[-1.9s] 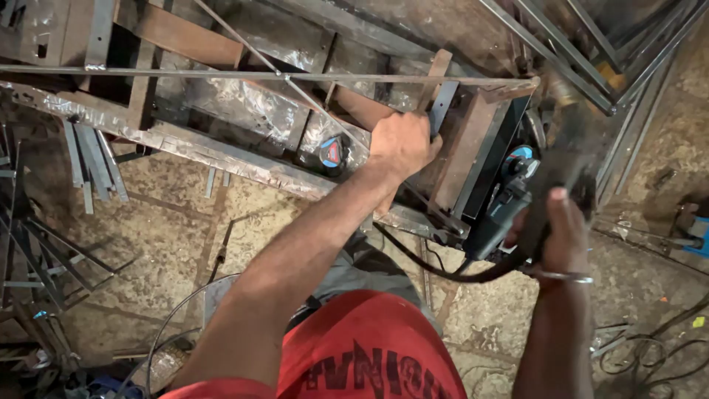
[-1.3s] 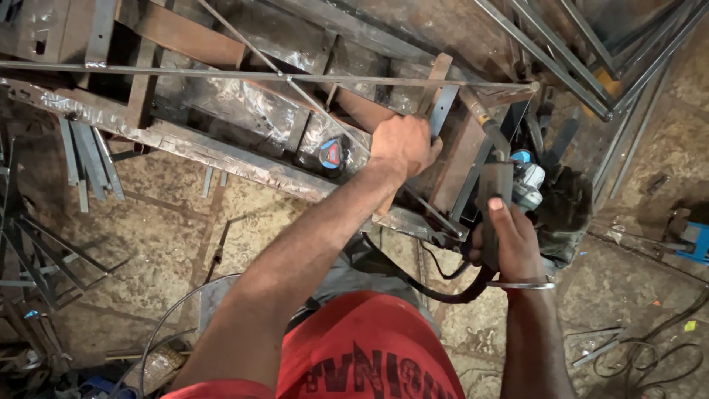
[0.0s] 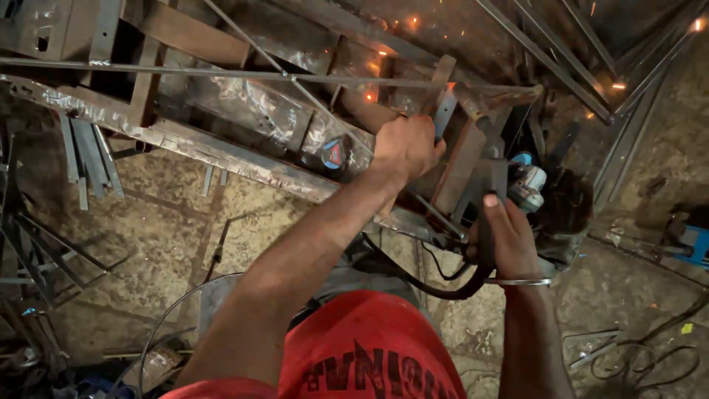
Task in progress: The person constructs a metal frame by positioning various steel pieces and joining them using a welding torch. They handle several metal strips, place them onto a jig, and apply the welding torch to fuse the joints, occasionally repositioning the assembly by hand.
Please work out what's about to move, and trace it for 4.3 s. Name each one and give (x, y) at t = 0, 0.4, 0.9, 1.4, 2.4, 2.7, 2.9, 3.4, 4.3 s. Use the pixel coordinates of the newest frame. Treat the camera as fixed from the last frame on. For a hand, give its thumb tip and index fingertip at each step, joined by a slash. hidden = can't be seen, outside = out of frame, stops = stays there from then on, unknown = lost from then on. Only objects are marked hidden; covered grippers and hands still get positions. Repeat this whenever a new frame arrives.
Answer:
welding torch: (492, 183) (489, 181) (575, 155) (565, 154) (545, 197) stops
flat steel strip with holes: (439, 124) (441, 126) (442, 127) (446, 138) (469, 155) (469, 155) (469, 150) (463, 151) (459, 154)
left hand: (443, 143)/(423, 140) (445, 145)/(424, 137) (445, 146)/(423, 139) (452, 147)/(428, 137) (463, 117)/(423, 124) (444, 181)/(454, 170) (433, 179)/(455, 168) (400, 181)/(463, 180) (406, 177)/(454, 182)
right hand: (493, 196)/(478, 203) (490, 195)/(476, 206) (576, 161)/(560, 169) (539, 159)/(555, 155) (437, 201)/(439, 200) (434, 201)/(436, 199) (434, 201)/(437, 200) (436, 200)/(439, 201) (433, 199)/(427, 198)

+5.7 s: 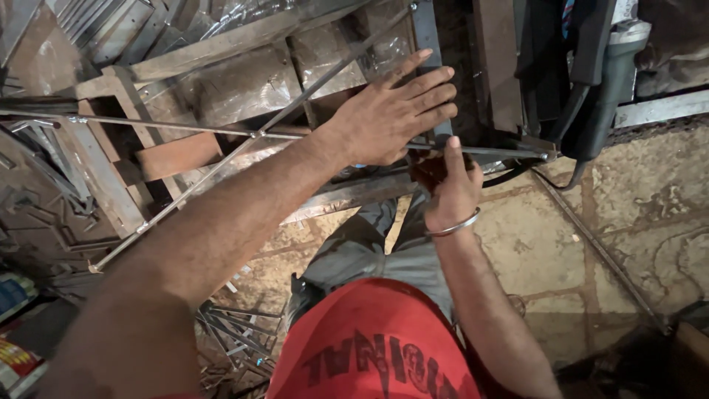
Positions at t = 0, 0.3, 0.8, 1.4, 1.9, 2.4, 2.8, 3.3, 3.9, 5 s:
welding torch: (594, 40) (594, 40) (594, 40) (594, 40) (594, 40) (594, 40) (594, 40) (587, 13) (667, 195) (487, 272)
flat steel strip with holes: (432, 67) (432, 65) (433, 65) (428, 65) (433, 59) (435, 57) (433, 55) (428, 61) (437, 65) (448, 62)
left hand: (402, 146)/(451, 106) (401, 145)/(452, 106) (400, 147)/(451, 106) (401, 133)/(450, 104) (404, 129)/(453, 96) (404, 133)/(453, 97) (404, 130)/(453, 93) (400, 144)/(447, 98) (408, 138)/(455, 103) (419, 126)/(462, 102)
right hand: (455, 141)/(449, 146) (450, 144)/(438, 147) (441, 142)/(438, 146) (445, 152)/(466, 134) (444, 147)/(449, 134) (441, 151)/(459, 137) (446, 147)/(463, 135) (561, 42)/(615, 22) outside/(666, 182) (509, 282)/(491, 282)

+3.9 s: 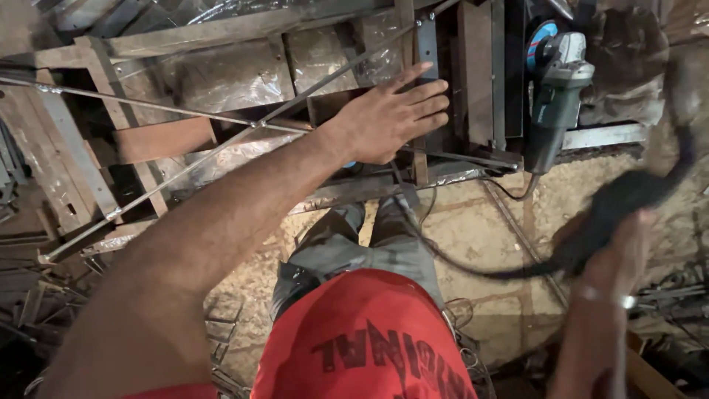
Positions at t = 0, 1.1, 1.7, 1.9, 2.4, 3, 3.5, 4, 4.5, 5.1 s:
welding torch: (623, 205) (477, 270) (481, 264) (481, 265) (508, 270) (526, 258) (485, 243) (466, 238) (456, 227) (447, 227)
flat steel strip with holes: (429, 78) (437, 76) (438, 68) (441, 68) (440, 71) (399, 63) stops
left hand: (398, 144)/(444, 114) (409, 134)/(451, 114) (424, 129)/(452, 111) (429, 122)/(455, 108) (413, 136)/(457, 109) (400, 160)/(449, 96) (455, 220)/(451, 178) (454, 213)/(465, 167) (449, 200)/(457, 161) (425, 205)/(453, 153)
right hand: (648, 212)/(613, 195) (490, 280)/(470, 281) (495, 277)/(476, 279) (496, 276)/(476, 277) (524, 275)/(498, 270) (550, 267)/(528, 261) (521, 241)/(524, 256) (507, 233)/(514, 246) (499, 225)/(508, 235) (490, 222)/(495, 229)

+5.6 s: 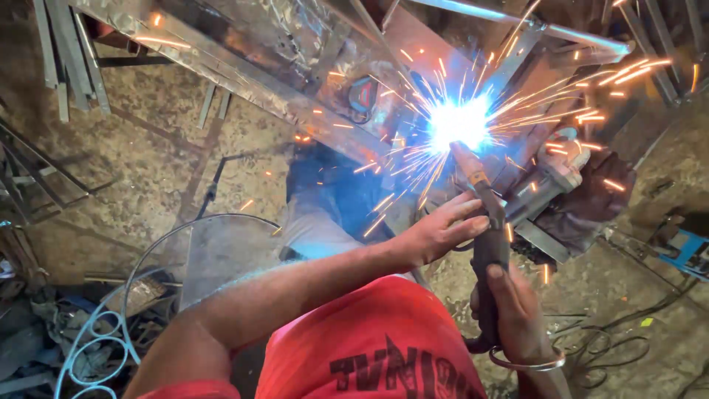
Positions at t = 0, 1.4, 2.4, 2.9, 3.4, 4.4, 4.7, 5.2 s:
welding torch: (491, 250) (492, 249) (494, 247) (494, 246) (527, 231) (520, 219) stops
left hand: (481, 225)/(493, 201) (482, 218)/(492, 204) (485, 218)/(503, 211) (486, 215)/(499, 223) (494, 191)/(454, 176) (535, 197)/(467, 190) (534, 195)/(473, 180) (532, 199)/(466, 185)
right hand: (498, 267)/(480, 277) (498, 261)/(475, 266) (499, 262)/(481, 274) (502, 258)/(479, 270) (539, 243)/(503, 239) (528, 232)/(496, 236) (527, 231)/(493, 238) (528, 233)/(495, 244)

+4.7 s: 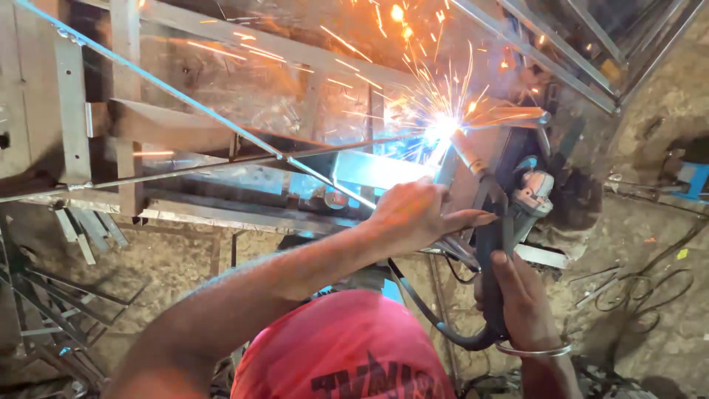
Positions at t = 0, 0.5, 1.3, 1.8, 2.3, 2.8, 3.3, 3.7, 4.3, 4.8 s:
welding torch: (494, 238) (497, 241) (495, 240) (493, 239) (495, 239) (495, 239) (495, 239) (495, 238) (558, 234) (584, 153)
left hand: (487, 224)/(434, 217) (486, 228)/(429, 225) (487, 227)/(430, 213) (485, 225)/(430, 215) (488, 225)/(430, 212) (489, 227)/(431, 201) (489, 225)/(427, 206) (491, 228)/(429, 205) (455, 221)/(419, 182) (322, 267)/(302, 242)
right hand: (502, 252)/(478, 262) (504, 253)/(483, 267) (503, 252)/(478, 261) (501, 253)/(479, 260) (502, 252)/(479, 255) (504, 252)/(478, 255) (501, 249)/(476, 257) (504, 249)/(477, 256) (564, 251)/(533, 250) (596, 159)/(558, 171)

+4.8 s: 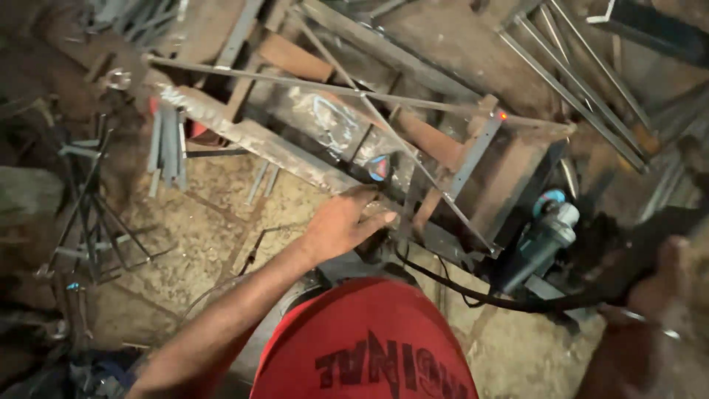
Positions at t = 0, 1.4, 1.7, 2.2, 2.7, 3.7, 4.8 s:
welding torch: (659, 238) (337, 244) (333, 230) (332, 219) (331, 216) stops
left hand: (391, 218)/(379, 198) (323, 215)/(313, 158) (324, 212)/(313, 149) (325, 213)/(311, 155) (327, 207)/(314, 153) stops
right hand: (670, 246)/(626, 249) (326, 252)/(325, 247) (321, 236)/(325, 232) (318, 225)/(323, 224) (318, 221)/(321, 221) (315, 220)/(322, 216) (312, 221)/(317, 217)

